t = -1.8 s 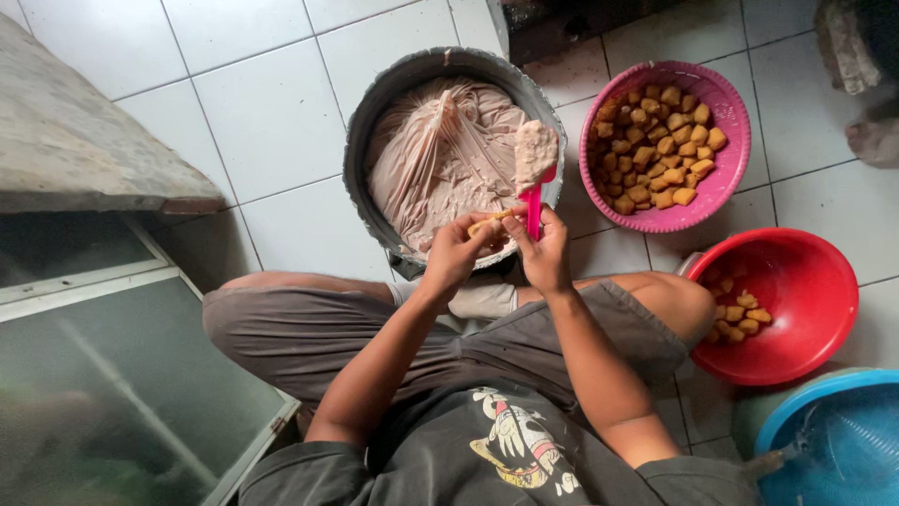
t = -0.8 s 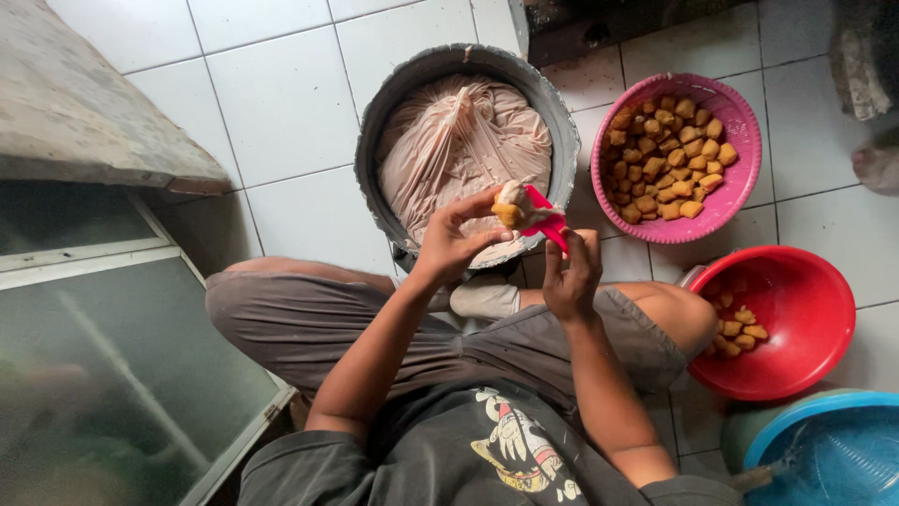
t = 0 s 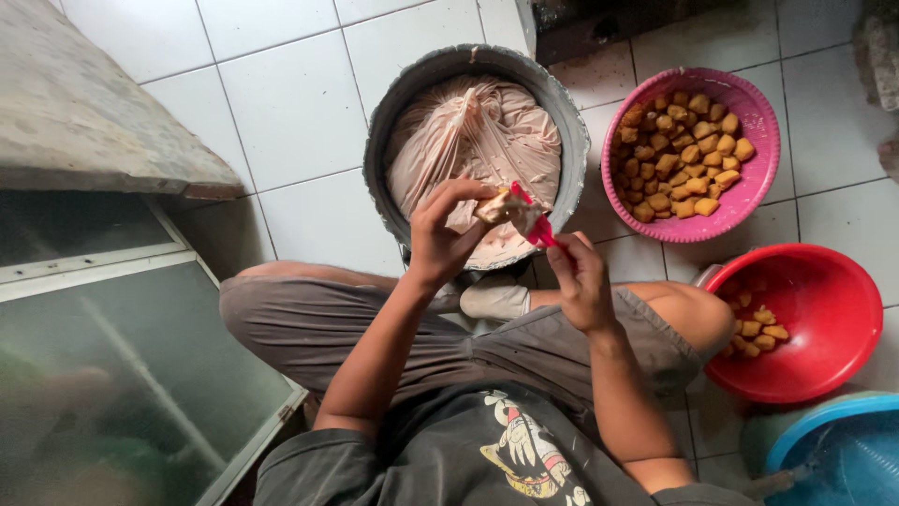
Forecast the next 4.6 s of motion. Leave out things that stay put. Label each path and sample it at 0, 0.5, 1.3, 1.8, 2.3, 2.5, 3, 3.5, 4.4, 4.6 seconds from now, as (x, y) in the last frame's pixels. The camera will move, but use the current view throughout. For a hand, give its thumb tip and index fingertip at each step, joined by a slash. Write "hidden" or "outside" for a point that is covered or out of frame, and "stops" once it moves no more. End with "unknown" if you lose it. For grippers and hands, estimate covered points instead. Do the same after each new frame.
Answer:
pink plastic spatula: (538, 226) (584, 222) (764, 209) (718, 172) (604, 211) (530, 215) (509, 244) (528, 231) (541, 215) (548, 205)
fried tofu piece: (496, 207) (506, 189) hidden hidden hidden hidden hidden hidden hidden hidden
fried tofu piece: hidden hidden hidden hidden (565, 222) (500, 225) (424, 232) (448, 221) (520, 237) (517, 232)
left hand: (492, 218)/(487, 193) (522, 183)/(520, 187) (365, 176)/(337, 170) (375, 208)/(351, 191) (516, 227)/(512, 208) (510, 223)/(514, 216) (429, 233)/(421, 206) (461, 217)/(455, 219) (506, 241)/(514, 233) (507, 234)/(514, 234)
right hand: (550, 247)/(546, 246) (590, 244)/(571, 245) (729, 199)/(722, 210) (683, 189)/(705, 171) (561, 228)/(562, 220) (519, 249)/(531, 222) (522, 243)/(527, 244) (529, 255)/(526, 254) (537, 237)/(528, 237) (537, 236)/(532, 236)

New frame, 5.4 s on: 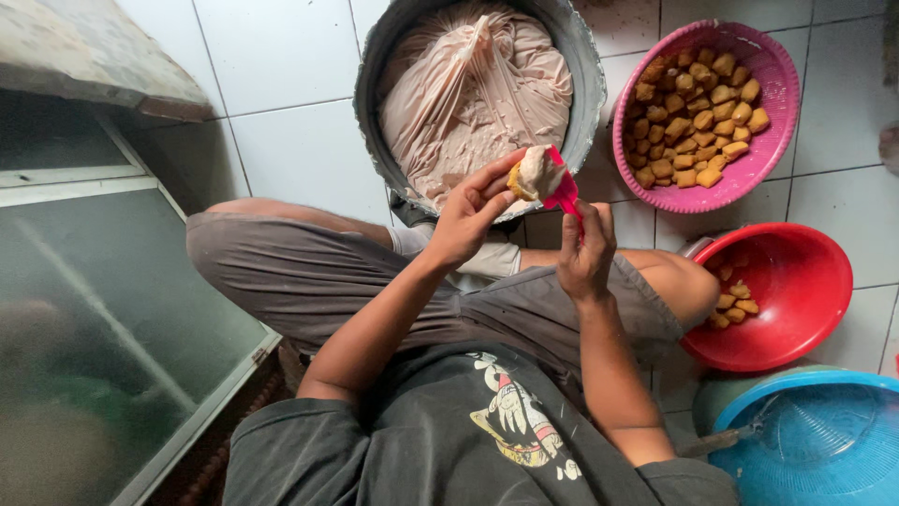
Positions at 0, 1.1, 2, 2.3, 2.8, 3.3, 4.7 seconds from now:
pink plastic spatula: (563, 191) (516, 196) (709, 197) (731, 152) (690, 141) (607, 164) (500, 193)
fried tofu piece: (527, 179) (483, 159) hidden hidden hidden hidden hidden
fried tofu piece: hidden hidden hidden hidden hidden (550, 186) (452, 202)
left hand: (514, 197)/(521, 152) (488, 173)/(475, 142) (377, 66)/(361, 32) (312, 122)/(295, 102) (371, 172)/(366, 151) (537, 175)/(565, 176) (438, 196)/(446, 196)
right hand: (569, 212)/(571, 201) (531, 215)/(521, 211) (688, 199)/(678, 201) (693, 138)/(690, 138) (675, 151)/(689, 146) (559, 190)/(557, 183) (484, 231)/(492, 221)

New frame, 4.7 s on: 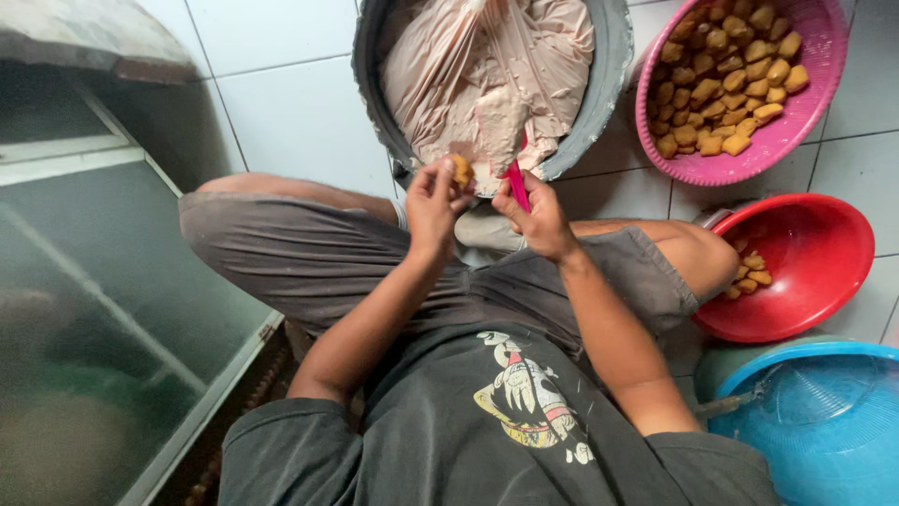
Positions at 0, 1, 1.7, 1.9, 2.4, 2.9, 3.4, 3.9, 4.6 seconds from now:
pink plastic spatula: (511, 163) (571, 159) (581, 167) (577, 175) (549, 187) (583, 174) (654, 184) (769, 132) (746, 108)
fried tofu piece: (459, 171) (517, 149) (544, 153) (533, 158) (529, 133) (526, 111) hidden hidden hidden
left hand: (445, 165)/(452, 165) (502, 150)/(506, 147) (522, 175)/(510, 108) (533, 181)/(505, 97) (514, 147)/(529, 109) (523, 132)/(512, 90) outside (341, 100)/(308, 80) (397, 130)/(389, 100)
right hand: (494, 204)/(502, 192) (574, 187)/(548, 189) (581, 185)/(583, 171) (577, 194)/(590, 186) (571, 211)/(577, 198) (596, 190)/(563, 198) (650, 207)/(627, 201) (722, 128)/(732, 143) (680, 114)/(707, 125)

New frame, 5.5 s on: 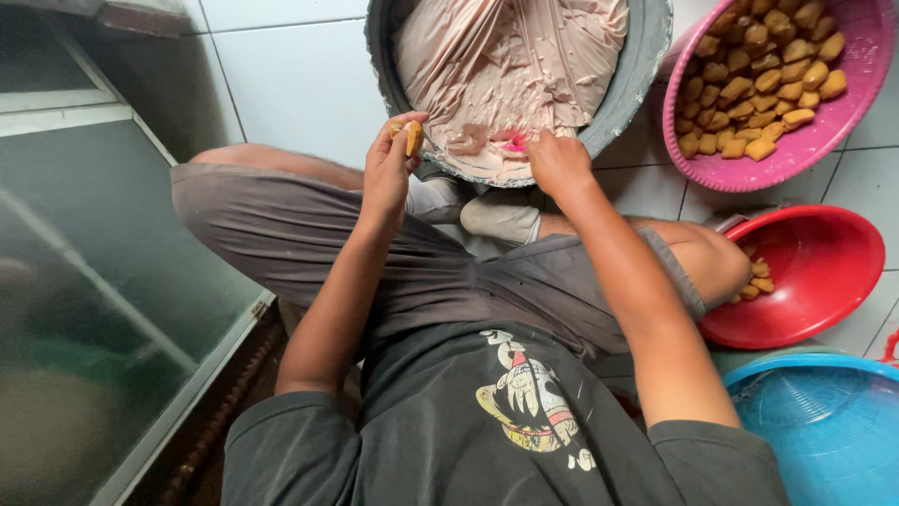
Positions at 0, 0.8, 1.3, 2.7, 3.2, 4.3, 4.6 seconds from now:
pink plastic spatula: (518, 142) (545, 154) (606, 120) (618, 161) (582, 139) (649, 157) (648, 160)
fried tofu piece: (413, 138) (508, 181) (561, 139) hidden (540, 93) hidden hidden
left hand: (404, 126)/(423, 118) (504, 174)/(501, 164) (538, 133)/(540, 140) (538, 81)/(559, 48) (544, 124)/(548, 93) (351, 27)/(307, 6) (373, 39)/(368, 53)
right hand: (533, 149)/(533, 150) (513, 197)/(526, 182) (583, 155)/(576, 151) (626, 185)/(637, 177) (594, 175)/(573, 180) (640, 182)/(614, 175) (637, 182)/(612, 178)

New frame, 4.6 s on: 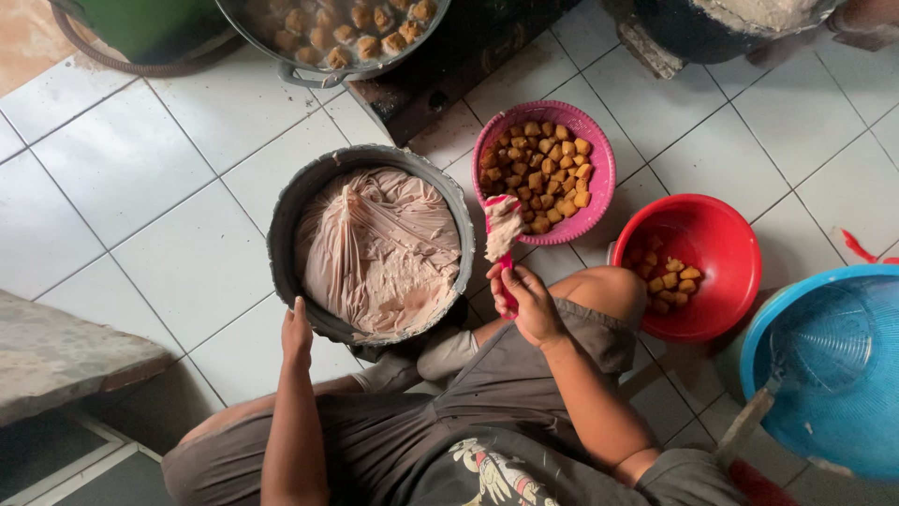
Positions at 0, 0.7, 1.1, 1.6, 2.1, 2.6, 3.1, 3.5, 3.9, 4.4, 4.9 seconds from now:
pink plastic spatula: (504, 253) (575, 203) (569, 196) (561, 198) (554, 204) (550, 197) (540, 199) (541, 201) (545, 197) (545, 198) (574, 185)
left hand: (299, 292)/(303, 301) (301, 305)/(303, 304) (300, 311)/(303, 313) (303, 311)/(305, 312) (306, 308)/(309, 310) (306, 309)/(309, 310) (303, 311)/(300, 304) (303, 311)/(300, 303) (307, 307)/(305, 307) (309, 302)/(306, 301) (305, 305)/(265, 304)
right hand: (509, 270)/(493, 278) (546, 208)/(552, 210) (535, 211)/(554, 212) (533, 218)/(548, 217) (528, 216)/(544, 223) (526, 213)/(542, 220) (518, 219)/(535, 218) (519, 220)/(535, 221) (521, 215)/(535, 216) (532, 203)/(541, 211) (545, 190)/(555, 192)

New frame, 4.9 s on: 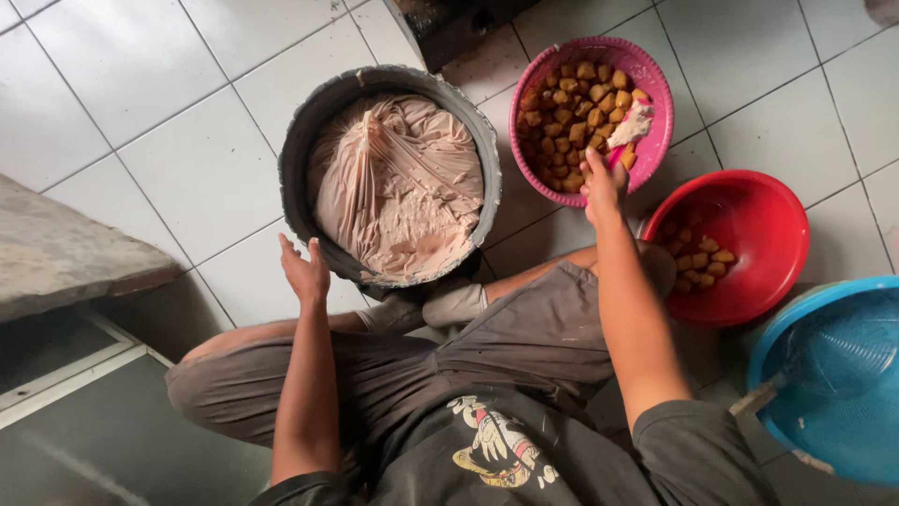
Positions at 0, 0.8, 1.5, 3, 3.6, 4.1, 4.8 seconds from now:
pink plastic spatula: (620, 143) (606, 123) (498, 220) (489, 210) (472, 216) (507, 224) (493, 217)
fried tofu piece: hidden (571, 134) (465, 239) (465, 248) (442, 235) (383, 158) (466, 206)
left hand: (315, 234)/(275, 227) (335, 255)/(322, 233) (455, 240)/(464, 237) (458, 258)/(463, 247) (431, 243)/(430, 233) (375, 175)/(347, 152) (464, 232)/(454, 209)
right hand: (586, 145)/(597, 148) (567, 125)/(587, 135) (470, 255)/(474, 242) (474, 241)/(471, 245) (473, 238)/(470, 259) (523, 233)/(491, 250) (497, 238)/(479, 229)

